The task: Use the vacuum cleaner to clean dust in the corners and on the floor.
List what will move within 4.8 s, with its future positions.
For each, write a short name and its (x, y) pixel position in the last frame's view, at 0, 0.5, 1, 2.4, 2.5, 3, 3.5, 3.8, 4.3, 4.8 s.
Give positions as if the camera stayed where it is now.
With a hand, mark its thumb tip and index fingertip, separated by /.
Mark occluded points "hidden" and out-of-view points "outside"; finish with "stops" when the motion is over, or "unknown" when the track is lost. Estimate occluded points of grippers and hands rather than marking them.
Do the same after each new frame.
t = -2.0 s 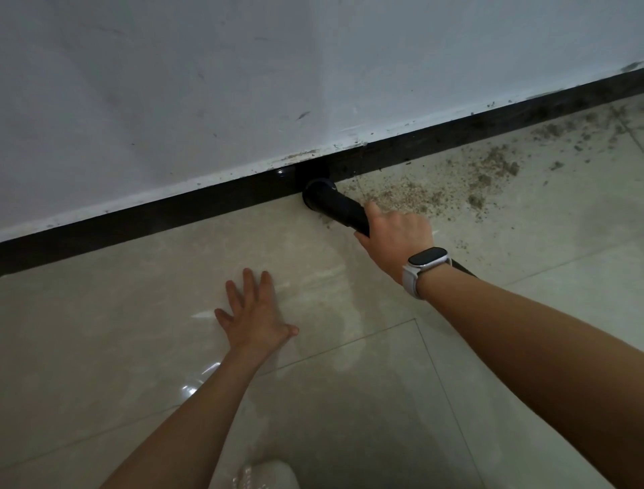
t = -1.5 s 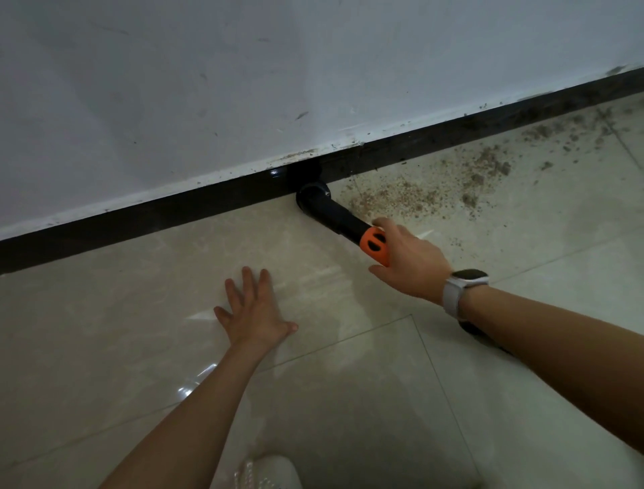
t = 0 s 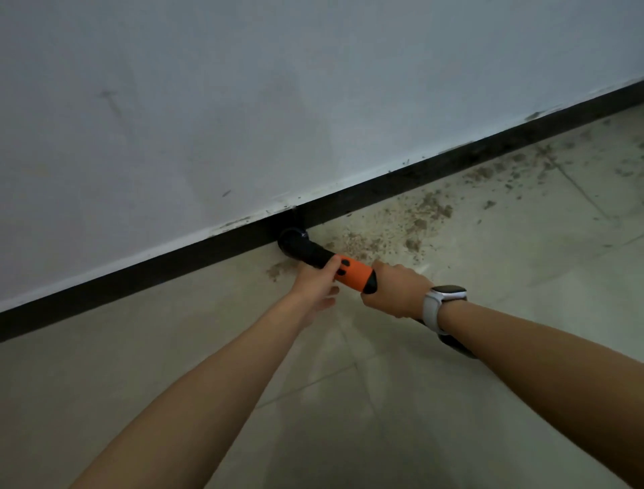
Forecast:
black vacuum hose with orange-collared handle and brush nozzle: (354, 273) (378, 269) (430, 255) (328, 281) (344, 278) (264, 303) (68, 384) (70, 381) (165, 344) (303, 312)
left hand: (337, 256)/(324, 263) (367, 248)/(341, 255) (421, 230)/(387, 237) (318, 260)/(288, 263) (334, 258)/(306, 260) (247, 285)/(217, 285) (55, 370)/(40, 377) (59, 365)/(51, 368) (151, 327)/(139, 329) (284, 294)/(254, 298)
right hand: (363, 290)/(371, 281) (408, 289)/(417, 278) (457, 279)/(469, 270) (355, 307)/(364, 297) (367, 306)/(380, 298) (293, 326)/(300, 312) (108, 389)/(116, 370) (103, 389)/(109, 372) (197, 359)/(201, 342) (334, 337)/(339, 321)

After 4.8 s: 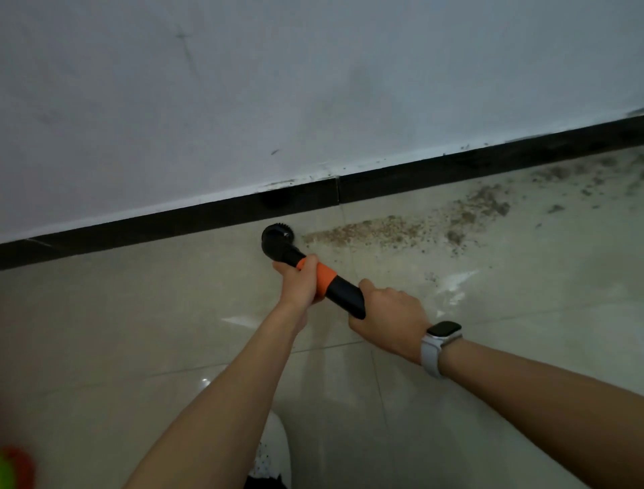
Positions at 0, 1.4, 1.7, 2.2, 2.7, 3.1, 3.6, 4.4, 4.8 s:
black vacuum hose with orange-collared handle and brush nozzle: (325, 278) (336, 286) (367, 284) (438, 291) (376, 290) (363, 285) (458, 284) (345, 291) (410, 299)
left hand: (310, 258)/(283, 258) (326, 264)/(296, 263) (356, 261)/(333, 256) (428, 263)/(393, 253) (371, 265)/(369, 272) (358, 261)/(358, 270) (453, 256)/(443, 265) (339, 267)/(342, 275) (400, 271)/(393, 280)
right hand: (349, 307)/(357, 293) (358, 328)/(368, 313) (387, 324)/(402, 312) (461, 330)/(480, 326) (404, 324)/(414, 314) (383, 321)/(397, 312) (467, 323)/(492, 324) (355, 322)/(377, 315) (416, 332)/(446, 331)

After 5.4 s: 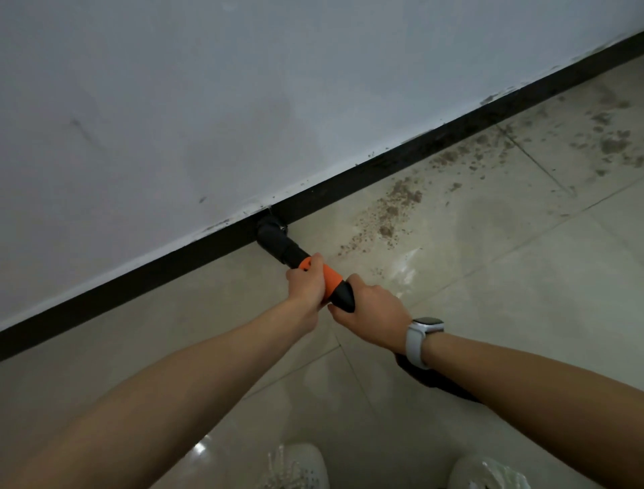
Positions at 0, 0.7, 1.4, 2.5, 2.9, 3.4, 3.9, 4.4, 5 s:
black vacuum hose with orange-collared handle and brush nozzle: (332, 281) (385, 323) (367, 327) (424, 318) (380, 321) (428, 341) (444, 340) (494, 331) (492, 294)
left hand: (315, 256)/(309, 267) (368, 294)/(361, 307) (351, 298)/(348, 311) (415, 289)/(410, 301) (372, 298)/(376, 304) (322, 347)/(290, 315) (322, 345)/(292, 309) (347, 340)/(326, 297) (351, 324)/(332, 281)
right hand: (329, 303)/(347, 294) (379, 342)/(400, 334) (359, 344)/(382, 339) (422, 337)/(442, 331) (364, 327)/(377, 303) (414, 350)/(412, 314) (427, 351)/(425, 317) (476, 341)/(477, 308) (474, 299)/(478, 276)

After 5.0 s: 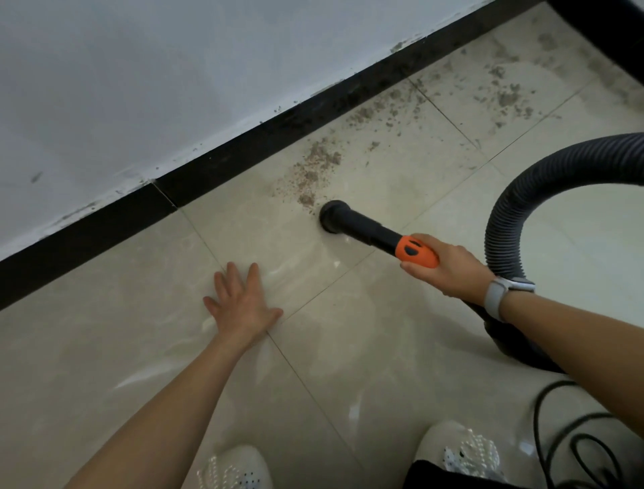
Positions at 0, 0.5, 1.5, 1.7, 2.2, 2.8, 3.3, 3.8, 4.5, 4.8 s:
black vacuum hose with orange-collared handle and brush nozzle: (417, 252) (389, 245) (378, 223) (378, 204) (361, 203) (324, 212) (340, 197) (345, 185) (407, 181) (329, 206)
left hand: (279, 306)/(252, 262) (281, 305)/(251, 252) stops
right hand: (401, 261)/(403, 236) (375, 255)/(378, 228) (362, 230)/(370, 208) (362, 210)/(370, 192) (344, 209)/(354, 187) (312, 221)/(319, 196) (327, 205)/(337, 179) (330, 193)/(338, 173) (390, 185)/(404, 171) (318, 213)/(327, 189)

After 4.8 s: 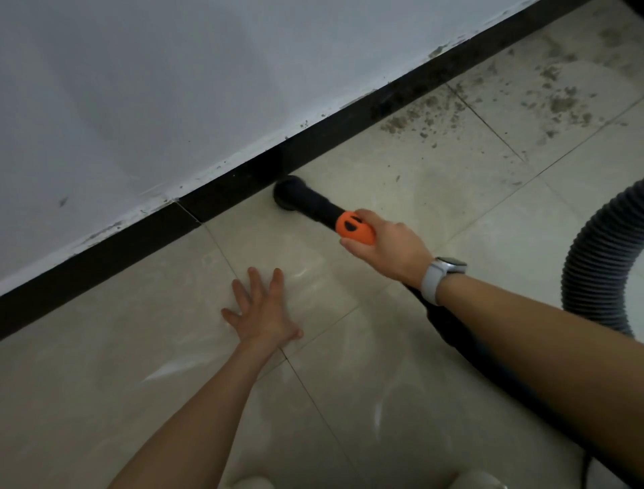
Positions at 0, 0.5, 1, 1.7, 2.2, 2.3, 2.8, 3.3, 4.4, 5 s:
black vacuum hose with orange-collared handle and brush nozzle: (355, 229) (411, 203) (476, 229) hidden hidden hidden hidden hidden hidden hidden
left hand: (299, 330)/(276, 267) (314, 282)/(281, 259) (378, 34)/(393, 66) unknown
right hand: (343, 238)/(353, 210) (393, 209)/(404, 189) (455, 326)/(482, 288) unknown

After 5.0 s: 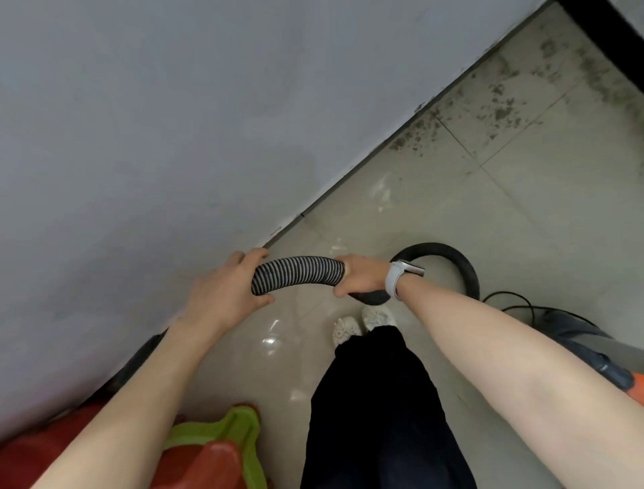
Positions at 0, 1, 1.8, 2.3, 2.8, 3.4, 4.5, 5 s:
black vacuum hose with orange-collared handle and brush nozzle: (298, 271) (508, 214) (607, 177) (557, 133) (505, 182) (493, 167) (461, 217) (474, 195)
left hand: (275, 292)/(267, 250) (505, 225)/(499, 205) (573, 178)/(597, 163) (585, 112)/(564, 128) (523, 175)/(504, 177) (487, 177)/(491, 163) (405, 193)/(400, 184) (392, 197)/(387, 169)
right hand: (335, 292)/(337, 282) (535, 245)/(531, 224) (620, 184)/(610, 199) (529, 155)/(530, 160) (489, 237)/(496, 235) (535, 134)/(511, 144) (459, 221)/(464, 205) (473, 197)/(479, 193)

